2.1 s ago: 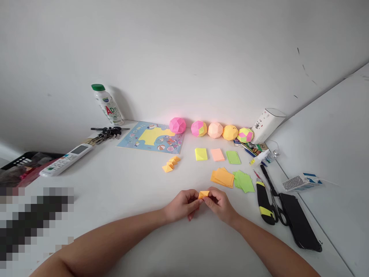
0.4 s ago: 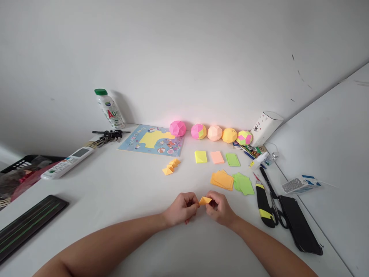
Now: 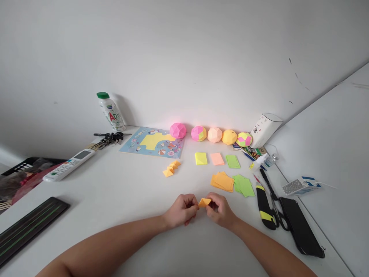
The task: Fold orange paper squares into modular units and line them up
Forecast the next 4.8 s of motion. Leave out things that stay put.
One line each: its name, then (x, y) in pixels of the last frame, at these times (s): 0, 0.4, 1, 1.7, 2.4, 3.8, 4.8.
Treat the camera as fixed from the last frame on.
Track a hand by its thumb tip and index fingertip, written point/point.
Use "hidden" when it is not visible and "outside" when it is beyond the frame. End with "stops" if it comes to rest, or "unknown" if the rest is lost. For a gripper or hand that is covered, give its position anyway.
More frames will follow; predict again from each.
left hand: (196, 210)/(195, 210) (197, 209)/(195, 210) (197, 210)/(195, 210) (201, 205)/(198, 202) (201, 206)/(200, 205) (201, 206)/(200, 204) (202, 205)/(202, 202)
right hand: (208, 209)/(209, 209) (208, 209)/(209, 209) (208, 208)/(209, 209) (207, 207)/(210, 208) (206, 207)/(213, 209) (206, 208)/(212, 209) (208, 207)/(200, 200)

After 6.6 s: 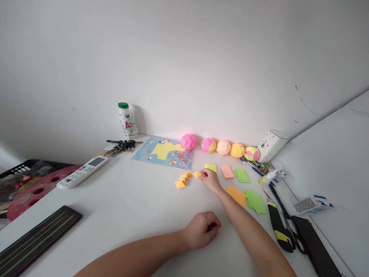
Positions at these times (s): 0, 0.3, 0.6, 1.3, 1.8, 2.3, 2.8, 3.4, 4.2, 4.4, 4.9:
folded orange paper unit: (197, 175) (184, 186) (178, 187) stops
orange paper square: hidden hidden hidden hidden (230, 195) (230, 195) (231, 196) (221, 218) stops
left hand: (213, 229)/(220, 230) (213, 231)/(221, 232) (211, 231)/(221, 235) (213, 233)/(220, 236) (214, 233)/(220, 236) (215, 232)/(219, 236) (216, 232)/(219, 236) (220, 216)/(215, 225) (219, 214)/(222, 219) (221, 220)/(222, 220) (221, 217)/(219, 221)
right hand: (202, 175)/(199, 176) (190, 187)/(188, 188) (183, 188)/(183, 190) (221, 191)/(217, 190) (233, 199)/(230, 198) (234, 200)/(231, 199) (238, 198)/(232, 199) (227, 213)/(223, 207) (224, 216)/(223, 221) (223, 216)/(222, 217) (224, 215)/(222, 216)

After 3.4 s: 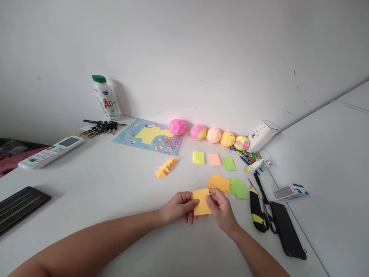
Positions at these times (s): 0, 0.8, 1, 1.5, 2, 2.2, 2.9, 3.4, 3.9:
left hand: (199, 199)/(195, 208) (199, 198)/(203, 203) (200, 203)/(202, 203) (200, 201)/(200, 205) (200, 201)/(200, 206) (201, 200)/(200, 206) (200, 203)/(200, 205) (201, 204)/(198, 209) (203, 208)/(194, 213)
right hand: (208, 198)/(205, 192) (204, 200)/(203, 204) (203, 200)/(202, 201) (204, 199)/(203, 199) (204, 199)/(202, 198) (204, 199)/(202, 198) (204, 198)/(202, 199) (204, 199)/(202, 200) (203, 201)/(201, 202)

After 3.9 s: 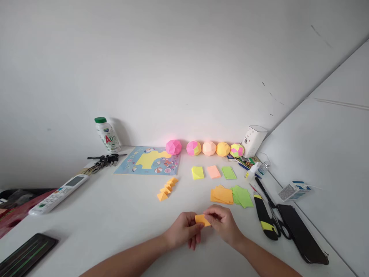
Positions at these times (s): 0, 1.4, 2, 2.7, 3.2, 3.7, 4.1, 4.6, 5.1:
orange paper square: (202, 220) (202, 216) (201, 215) (203, 210) (203, 213) stops
left hand: (206, 223)/(199, 230) (204, 219)/(199, 228) (203, 220)/(198, 227) (201, 216)/(194, 224) (198, 208)/(199, 218) (199, 213)/(201, 214) (199, 214)/(200, 213) (200, 209)/(200, 216) (199, 211)/(200, 221)
right hand: (206, 215)/(204, 218) (203, 225)/(200, 208) (206, 222)/(203, 208) (211, 211)/(207, 201) (208, 215)/(203, 210) (208, 217)/(201, 213) (209, 220)/(200, 213) (204, 224)/(202, 225) (204, 219)/(205, 223)

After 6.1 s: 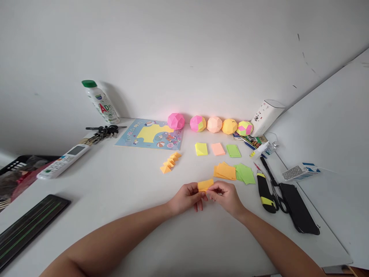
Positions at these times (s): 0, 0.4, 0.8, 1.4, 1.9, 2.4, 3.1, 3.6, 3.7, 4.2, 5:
orange paper square: (205, 185) (205, 186) (205, 185) (205, 188) (204, 189) (207, 193) (206, 191) (212, 184) (211, 185) (207, 186) (207, 191)
left hand: (207, 193)/(207, 196) (207, 192)/(207, 196) (206, 192)/(206, 196) (206, 189)/(205, 193) (206, 191)/(202, 198) (207, 199)/(203, 201) (207, 194)/(202, 198) (204, 188)/(199, 192) (205, 190)/(198, 189) (204, 190)/(196, 187) (205, 186)/(200, 194)
right hand: (208, 192)/(210, 195) (208, 191)/(209, 196) (208, 190)/(209, 187) (209, 188)/(209, 194) (208, 190)/(210, 195) (210, 198)/(212, 199) (208, 194)/(211, 196) (214, 187)/(216, 191) (213, 188)/(214, 190) (211, 187)/(213, 194) (210, 188)/(210, 191)

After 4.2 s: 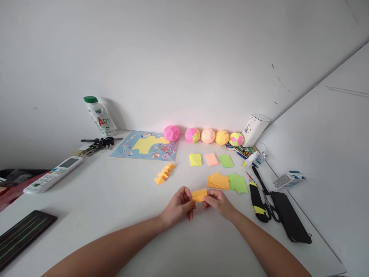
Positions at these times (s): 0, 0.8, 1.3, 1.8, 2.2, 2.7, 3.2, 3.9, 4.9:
orange paper square: (199, 195) (200, 201) (198, 199) (198, 199) (196, 206) (197, 201) (196, 201) (196, 203) (198, 198)
left hand: (197, 200)/(189, 198) (198, 196)/(193, 204) (199, 200)/(198, 204) (197, 195)/(193, 202) (194, 193)/(191, 199) (196, 195)/(196, 199) (198, 197)/(193, 201) (197, 195)/(197, 207) (197, 198)/(196, 206)
right hand: (204, 197)/(206, 204) (203, 197)/(203, 201) (203, 197)/(204, 199) (201, 202)/(200, 199) (201, 212)/(194, 195) (204, 203)/(199, 206) (200, 209)/(198, 210) (199, 203)/(199, 205) (201, 201)/(199, 195)

